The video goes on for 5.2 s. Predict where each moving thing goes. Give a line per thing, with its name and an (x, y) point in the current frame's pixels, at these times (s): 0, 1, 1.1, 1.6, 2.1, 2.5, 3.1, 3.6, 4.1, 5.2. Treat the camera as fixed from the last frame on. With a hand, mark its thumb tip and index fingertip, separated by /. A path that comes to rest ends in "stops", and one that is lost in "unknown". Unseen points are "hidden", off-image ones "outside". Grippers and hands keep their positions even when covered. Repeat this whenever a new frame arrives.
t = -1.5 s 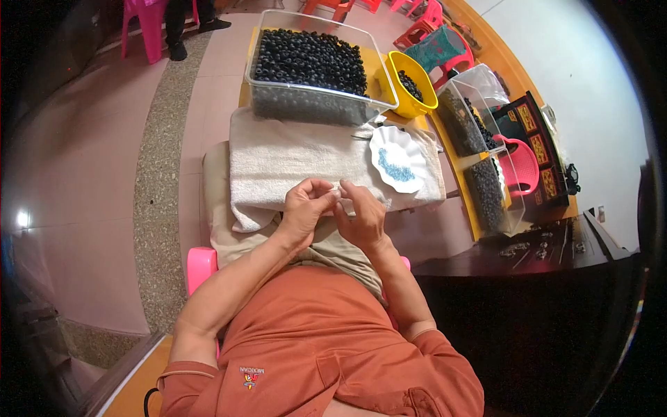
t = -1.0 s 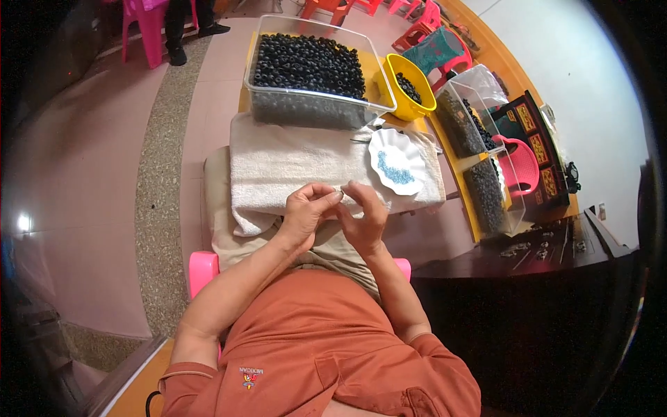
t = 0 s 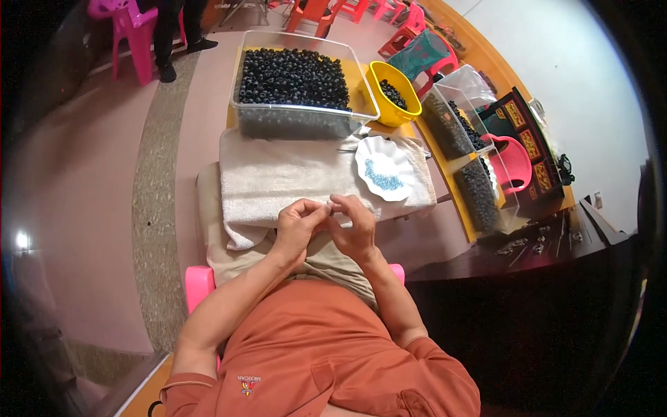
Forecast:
small black bead: hidden hidden hidden hidden hidden (335, 95) (349, 88) (320, 192) (326, 198) (330, 204)
left hand: (325, 206)/(327, 208) (322, 209)/(322, 208) (326, 210)/(325, 209) (330, 215)/(329, 212) (329, 213)/(328, 211) (325, 208)/(323, 206) (319, 202)/(318, 200) (313, 191)/(316, 190) (319, 198)/(319, 194) (323, 203)/(324, 202)
right hand: (330, 216)/(335, 196) (392, 90)/(391, 84) (380, 91)/(378, 85) (334, 121)/(322, 119) (328, 119)/(322, 118) (339, 103)/(332, 96) (348, 99)/(346, 89) (325, 200)/(320, 189) (330, 207)/(331, 193) (331, 216)/(333, 198)

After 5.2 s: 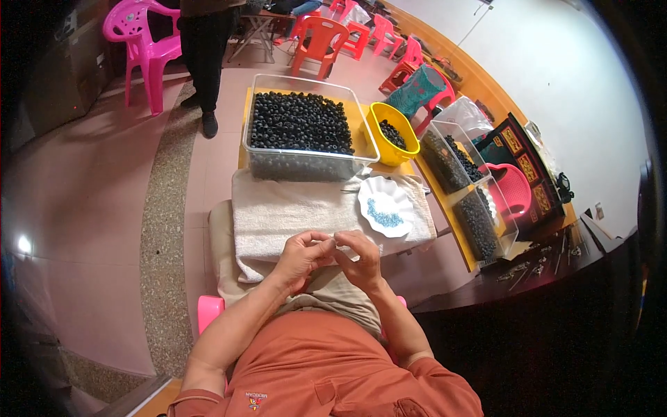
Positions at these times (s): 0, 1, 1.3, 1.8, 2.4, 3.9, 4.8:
right hand: (336, 252)/(337, 235) (336, 255)/(340, 242) (333, 252)/(337, 236) (385, 205)/(383, 201) (381, 201)/(377, 198) (344, 247)/(341, 244) (339, 250)/(337, 246)

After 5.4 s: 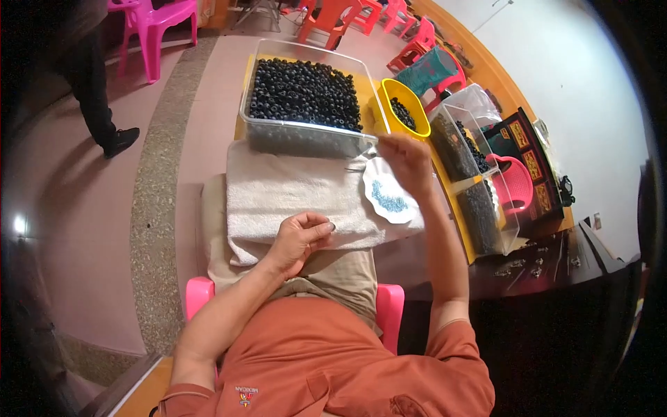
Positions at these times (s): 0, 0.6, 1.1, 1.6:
right hand: (380, 150)/(379, 142) (354, 132)/(357, 133) (349, 138)/(345, 134) (348, 131)/(348, 132)

